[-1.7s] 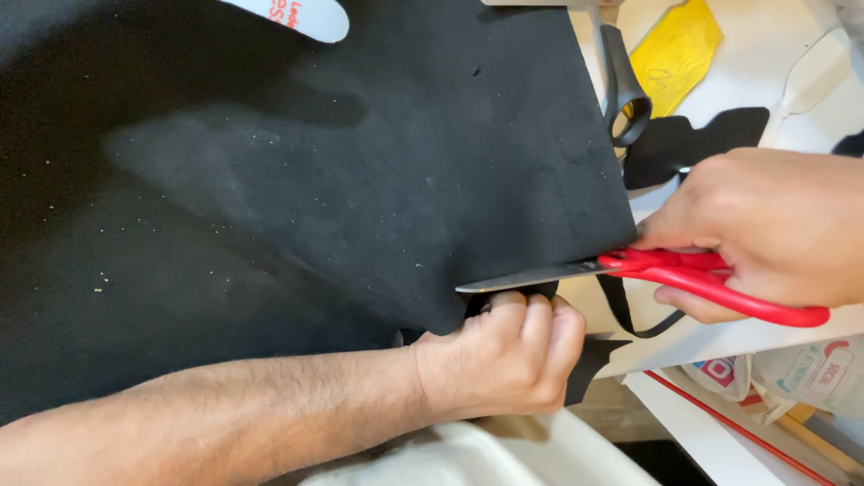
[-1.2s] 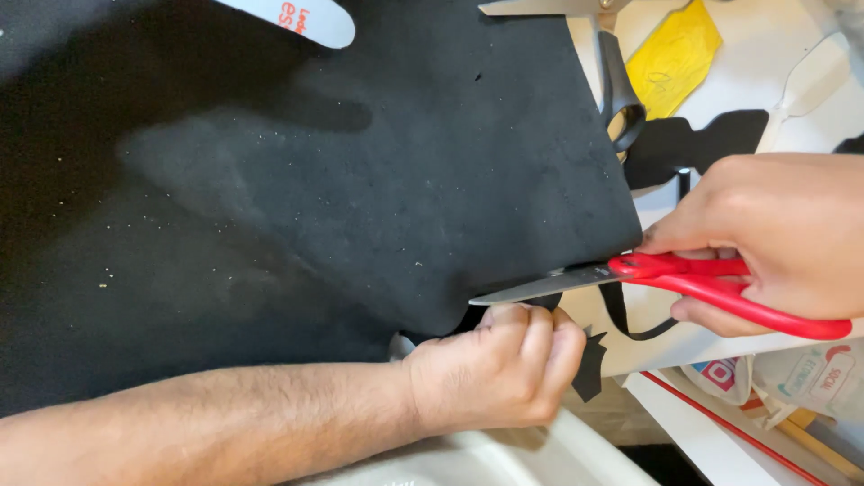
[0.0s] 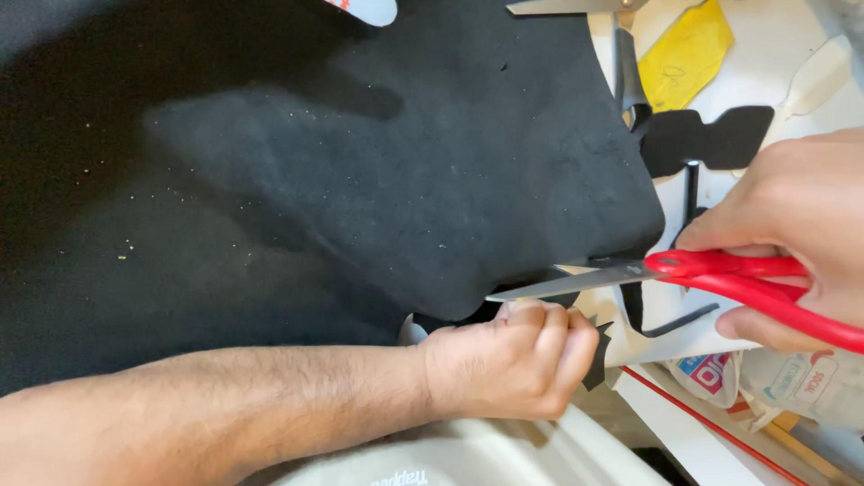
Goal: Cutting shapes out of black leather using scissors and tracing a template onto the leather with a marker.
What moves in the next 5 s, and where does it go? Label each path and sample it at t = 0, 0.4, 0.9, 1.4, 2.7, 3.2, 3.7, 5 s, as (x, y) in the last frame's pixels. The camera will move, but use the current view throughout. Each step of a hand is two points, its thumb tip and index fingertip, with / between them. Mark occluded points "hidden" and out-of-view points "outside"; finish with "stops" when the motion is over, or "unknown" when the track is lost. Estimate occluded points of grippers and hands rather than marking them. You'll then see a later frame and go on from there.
red-handled scissors: (671, 266) (647, 252) (699, 351) (475, 461) (475, 351) (481, 339) (474, 337) (487, 340)
left hand: (550, 313)/(568, 309) (574, 313)/(590, 296) (472, 284)/(499, 255) (469, 289)/(457, 296) (476, 330)/(488, 326) (466, 321)/(477, 317) (463, 311)/(478, 309) (474, 321)/(485, 315)
right hand: (762, 328)/(699, 268) (720, 311)/(684, 262) (698, 416)/(673, 358) outside (467, 356)/(417, 365) (478, 346)/(425, 356) (450, 341)/(411, 361) (466, 340)/(410, 380)

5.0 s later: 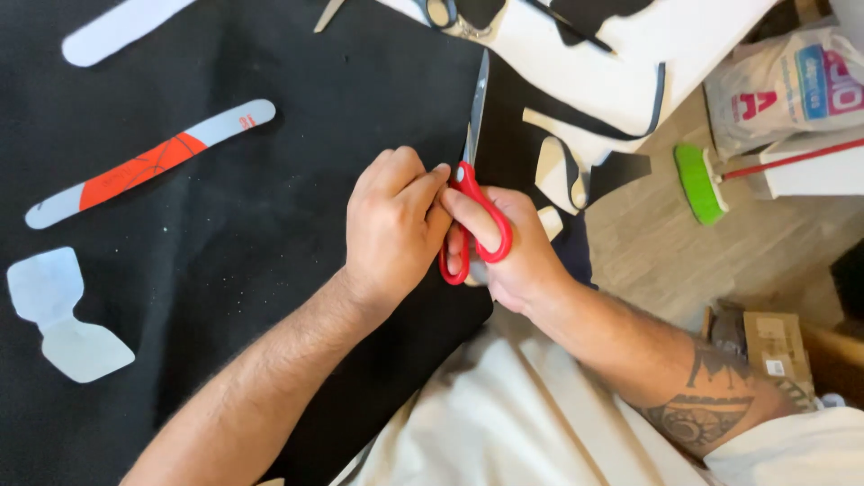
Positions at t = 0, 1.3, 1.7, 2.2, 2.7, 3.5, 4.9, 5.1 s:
red-handled scissors: (464, 180) (501, 217) (541, 267) (566, 137) (396, 156) (413, 227) (438, 307) (438, 306)
small black leather piece: hidden (523, 195) (456, 213) (368, 253) (291, 273) (323, 329) (300, 317) (298, 314)
left hand: (446, 178)/(448, 169) (436, 202)/(438, 173) (433, 208)/(415, 184) (340, 221)/(350, 198) (202, 257)/(182, 179) (386, 379)/(230, 410) (370, 338)/(297, 305) (373, 338)/(301, 304)
right hand: (450, 190)/(453, 239) (497, 232)/(502, 256) (581, 308)/(523, 294) (561, 203)/(514, 140) (387, 242)/(354, 184) (394, 296)/(380, 241) (455, 352)/(436, 324) (457, 347)/(436, 323)

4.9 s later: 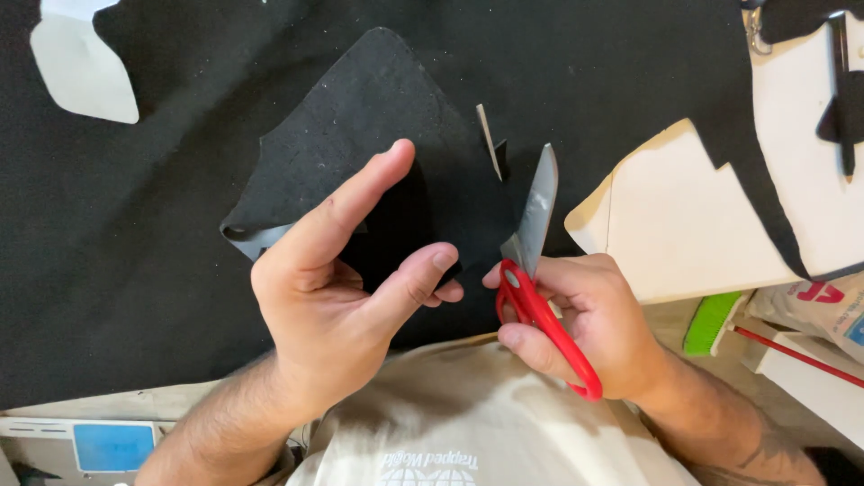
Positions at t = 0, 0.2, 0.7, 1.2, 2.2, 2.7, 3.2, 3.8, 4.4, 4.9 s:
red-handled scissors: (517, 279) (514, 277) (518, 277) (519, 277) (523, 290) (526, 302) (521, 308) (533, 296) stops
small black leather piece: (378, 169) (376, 164) (383, 158) (383, 160) (390, 156) (388, 152) (401, 172) (423, 184) (420, 178) (417, 180)
left hand: (442, 260)/(398, 156) (444, 262)/(400, 159) (443, 261)/(408, 156) (439, 263)/(408, 161) (452, 269)/(429, 166) (438, 273)/(414, 169) (446, 243)/(406, 138) (466, 271)/(426, 154) (465, 277)/(426, 157) (465, 280)/(419, 162)
right hand: (505, 340)/(492, 291) (507, 334)/(493, 290) (511, 335)/(497, 291) (508, 331)/(502, 289) (515, 324)/(510, 310) (520, 360)/(504, 319) (531, 368)/(500, 337) (539, 358)/(514, 320) (530, 366)/(510, 320) (522, 350)/(513, 312)

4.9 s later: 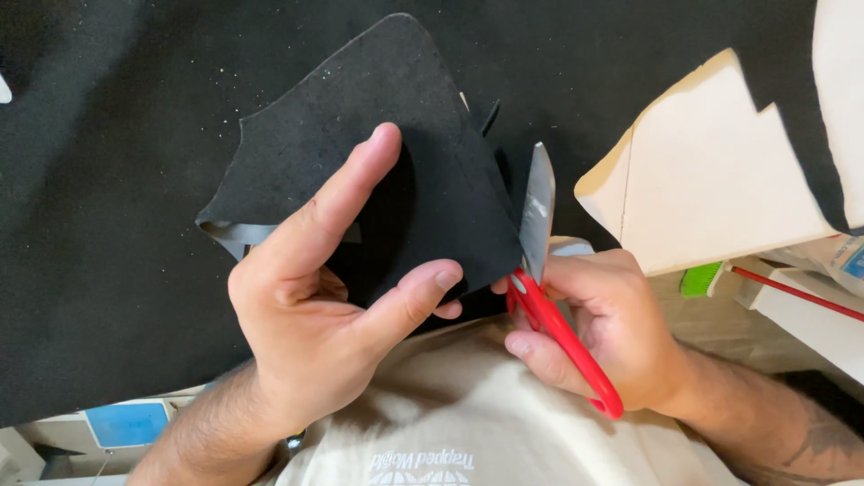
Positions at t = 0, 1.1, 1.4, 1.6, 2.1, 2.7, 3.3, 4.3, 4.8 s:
red-handled scissors: (527, 285) (526, 289) (529, 285) (530, 286) (533, 295) (534, 286) (537, 278) (534, 301) (517, 288)
small black leather piece: (381, 162) (374, 157) (379, 160) (377, 158) (379, 165) (382, 166) (379, 180) (386, 203) (388, 218)
left hand: (448, 280)/(378, 143) (441, 290)/(383, 156) (452, 292)/(393, 162) (449, 292)/(393, 161) (453, 307)/(400, 167) (463, 308)/(407, 167) (450, 312)/(409, 168) (424, 305)/(421, 166) (415, 311)/(405, 136)
right hand: (519, 348)/(507, 302) (521, 351)/(501, 299) (516, 342)/(505, 297) (520, 338)/(509, 294) (520, 343)/(513, 314) (521, 338)/(525, 311) (538, 329)/(524, 288) (538, 356)/(523, 321) (539, 353)/(516, 310)

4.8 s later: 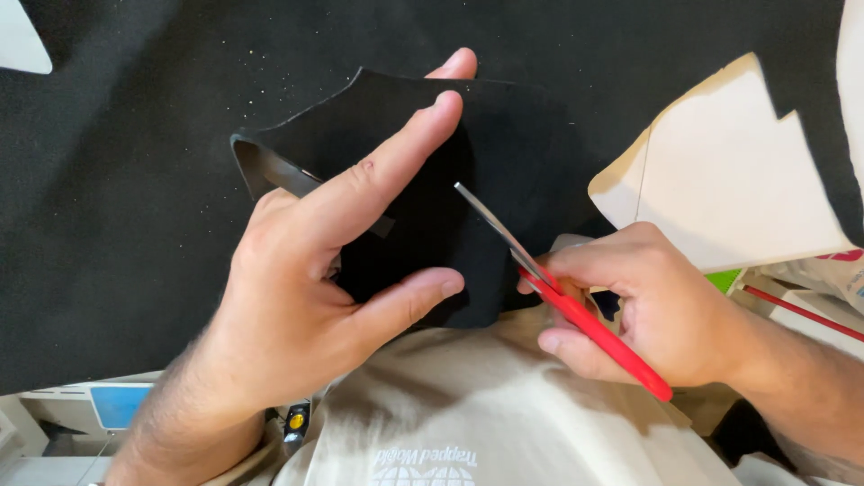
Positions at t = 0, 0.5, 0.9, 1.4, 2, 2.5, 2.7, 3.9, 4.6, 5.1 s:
small black leather piece: (419, 196) (419, 197) (422, 195) (433, 192) (438, 194) (433, 190) (434, 190) (440, 195) (422, 213) (460, 241)
left hand: (436, 294)/(443, 111) (434, 293)/(440, 114) (458, 287)/(441, 107) (479, 294)/(430, 109) (472, 294)/(443, 110) (480, 288)/(428, 111) (483, 289)/(433, 112) (488, 297)/(442, 113) (409, 309)/(264, 84) (454, 189)/(474, 48)
right hand: (556, 347)/(534, 303) (550, 335)/(531, 303) (535, 341)/(539, 331) (529, 352)/(527, 335) (531, 342)/(542, 331) (521, 339)/(525, 328) (515, 335)/(523, 323) (511, 319)/(517, 300) (530, 332)/(514, 289) (540, 326)/(522, 296)

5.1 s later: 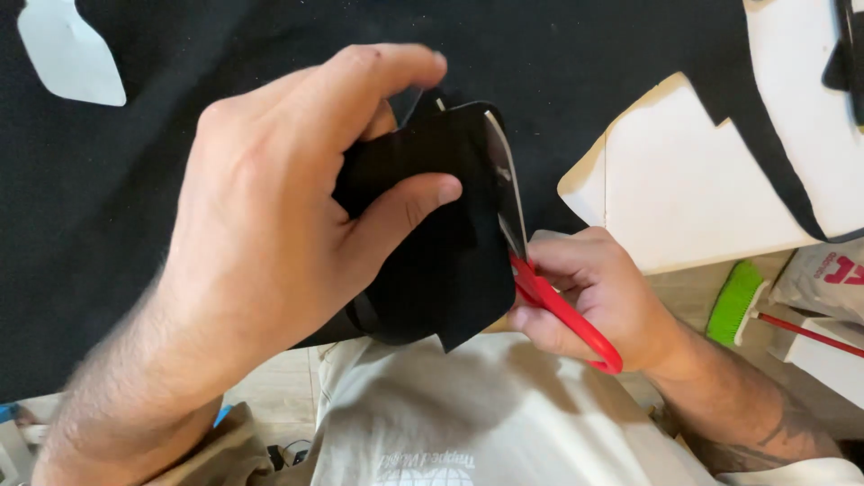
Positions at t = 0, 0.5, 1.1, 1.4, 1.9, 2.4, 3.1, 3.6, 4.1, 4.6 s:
red-handled scissors: (522, 270) (514, 288) (514, 278) (510, 273) (515, 269) (523, 257) (508, 253) (515, 257) (513, 256) (512, 250)
small black leather piece: (432, 236) (433, 268) (427, 271) (433, 269) (442, 268) (454, 263) (444, 272) (438, 273) (442, 273) (448, 272)
left hand: (427, 192)/(432, 69) (425, 239)/(394, 79) (420, 246)/(369, 64) (422, 247)/(357, 65) (430, 236)/(340, 87) (437, 236)/(342, 111) (415, 236)/(400, 168) (415, 198)/(400, 217) (417, 202)/(406, 212) (420, 210)/(404, 213)
right hand: (519, 323)/(502, 296) (530, 363)/(530, 353) (508, 347)/(481, 297) (502, 325)/(482, 283) (490, 328)/(516, 320) (494, 306)/(503, 312) (487, 321)/(502, 307) (502, 336)/(543, 312) (490, 330)/(541, 307) (491, 326)/(518, 294)

